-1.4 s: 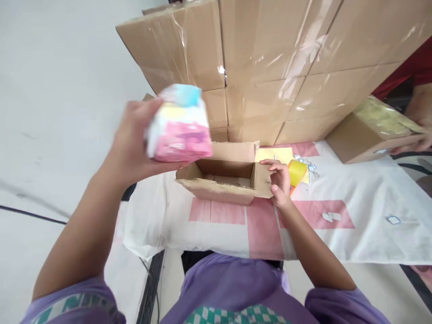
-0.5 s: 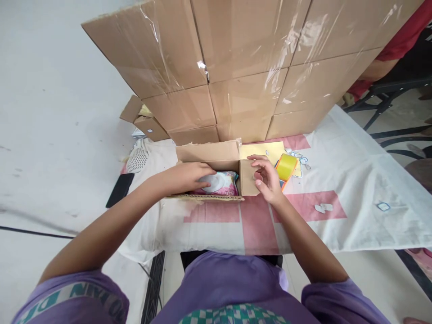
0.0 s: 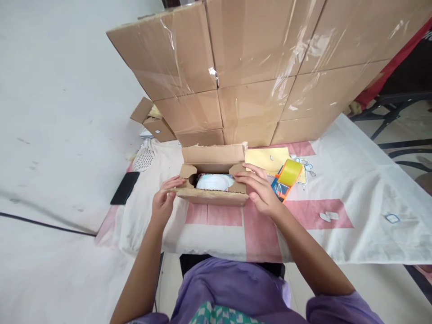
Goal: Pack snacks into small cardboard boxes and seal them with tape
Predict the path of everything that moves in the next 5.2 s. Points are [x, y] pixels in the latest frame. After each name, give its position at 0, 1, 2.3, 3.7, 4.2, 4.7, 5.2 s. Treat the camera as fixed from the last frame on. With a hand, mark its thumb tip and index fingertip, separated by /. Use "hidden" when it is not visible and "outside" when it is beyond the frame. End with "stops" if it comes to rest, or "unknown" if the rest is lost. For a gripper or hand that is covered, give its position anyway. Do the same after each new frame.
small cardboard box with taped flaps: [213, 180] [210, 189] [215, 192] [214, 191] stops
left hand: [175, 195]/[183, 185] [182, 194]/[173, 180] [198, 169]/[203, 169] [218, 179]/[223, 174] [217, 171]/[225, 168] [215, 171]/[222, 169] [148, 193]/[152, 184]
right hand: [248, 196]/[235, 182] [241, 171]/[235, 164] [239, 195]/[228, 183] [237, 198]/[227, 188] [240, 198]/[227, 189] [335, 151]/[321, 152] [305, 162]/[305, 163]

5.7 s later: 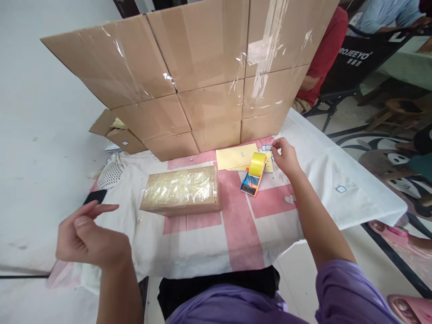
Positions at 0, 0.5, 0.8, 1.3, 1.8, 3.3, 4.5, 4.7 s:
small blue-edged white label: [277, 150] [229, 173] [241, 164] [237, 162] [222, 187] hidden hidden hidden
small blue-edged white label: hidden [226, 173] [224, 160] stops
left hand: [89, 216]/[104, 199] [227, 171]/[229, 177] [226, 157]/[225, 162] [225, 165]/[228, 158] [165, 159]/[161, 161] [153, 183]/[150, 189] stops
right hand: [271, 149]/[272, 147] [236, 174]/[234, 176] [246, 167]/[247, 166] [241, 167]/[238, 165] [226, 187]/[216, 183] [220, 191]/[211, 182] [217, 185]/[214, 187] [217, 184]/[216, 185]

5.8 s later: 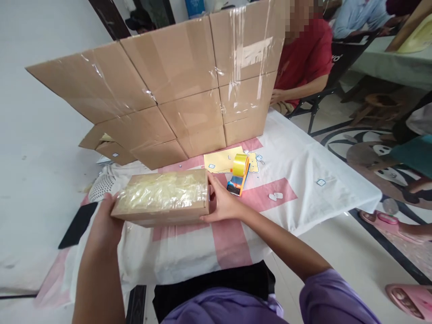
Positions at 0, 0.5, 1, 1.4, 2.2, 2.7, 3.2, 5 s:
small cardboard box with taped flaps: [163, 197] [302, 139] [288, 121] [284, 117] [273, 117] stops
small cardboard box with notched flaps: [108, 146] [108, 146] [108, 146] [108, 146] [108, 144] [95, 143] [122, 203] [207, 201]
left hand: [111, 190]/[127, 192] [225, 171]/[226, 160] [225, 191]/[228, 187] [215, 198]/[221, 193] [120, 149]/[113, 142] [103, 142]/[98, 141] [73, 249]/[82, 234] [90, 157]/[94, 158]
right hand: [201, 221]/[206, 169] [293, 176]/[339, 150] [278, 136]/[311, 125] [273, 136]/[303, 119] [196, 182]/[195, 187] [196, 181]/[196, 186] [176, 173]/[176, 172] unknown

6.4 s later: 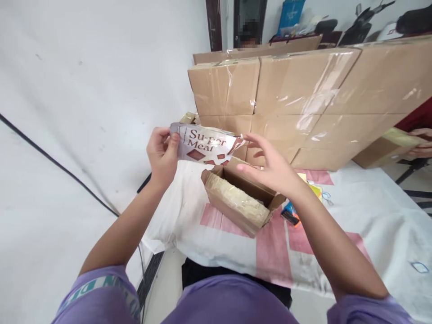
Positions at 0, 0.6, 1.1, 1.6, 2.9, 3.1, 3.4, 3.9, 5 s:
white Super Meal snack pouch: [205, 145] [254, 172] [234, 201] [238, 204] [242, 207] [242, 207] [242, 207] [242, 207] hidden
left hand: [176, 134]/[174, 135] [226, 201]/[228, 190] [230, 222]/[236, 222] [232, 226]/[237, 224] [215, 218]/[208, 199] [217, 219]/[210, 199] [216, 219]/[211, 199] [213, 220]/[212, 201] [213, 203]/[218, 196]
right hand: [239, 167]/[245, 139] [271, 178]/[279, 176] [260, 203]/[254, 204] [262, 204]/[259, 207] [281, 203]/[272, 201] [282, 203]/[272, 202] [281, 202]/[274, 198] [275, 199]/[264, 189] [279, 190]/[271, 189]

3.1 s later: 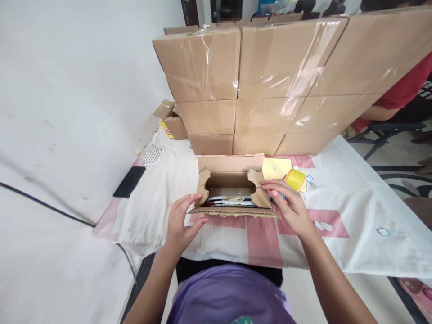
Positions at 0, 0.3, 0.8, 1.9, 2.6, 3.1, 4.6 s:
small cardboard box with notched flaps: [231, 191] [231, 191] [231, 189] [233, 191] [234, 190] [233, 190] [221, 183]
orange and blue tape dispenser with yellow roll: [292, 183] [292, 183] [292, 183] [292, 183] [292, 183] [292, 183] [289, 196]
left hand: [206, 215]/[195, 195] [205, 215]/[197, 196] [201, 217]/[199, 197] [200, 198]/[205, 191] [221, 201]/[226, 194] [223, 202]/[227, 190] [242, 217]/[251, 211]
right hand: [271, 191]/[262, 191] [270, 190]/[263, 187] [264, 188]/[253, 179] [267, 178]/[260, 178] [258, 185]/[257, 176] [269, 179]/[264, 174] [300, 190]/[289, 188]

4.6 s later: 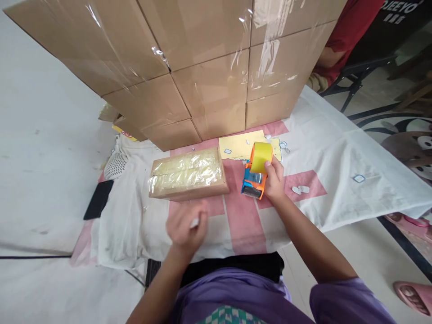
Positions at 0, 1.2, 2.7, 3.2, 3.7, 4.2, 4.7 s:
orange and blue tape dispenser with yellow roll: [257, 169] [255, 170] [272, 163] [267, 162] stops
strip of clear tape: hidden [252, 195] [241, 208] [208, 218] [182, 209] [180, 175] [183, 177]
left hand: [205, 206]/[210, 198] [252, 205]/[253, 209] [239, 201]/[240, 200] [213, 211]/[210, 196] [185, 212]/[175, 198] [182, 193]/[181, 181] [186, 191]/[184, 183]
right hand: [265, 160]/[256, 161] [273, 158]/[269, 173] [292, 147]/[276, 157] [237, 178]/[239, 180] [179, 206]/[179, 216] [175, 163]/[180, 167] [184, 171]/[185, 146]

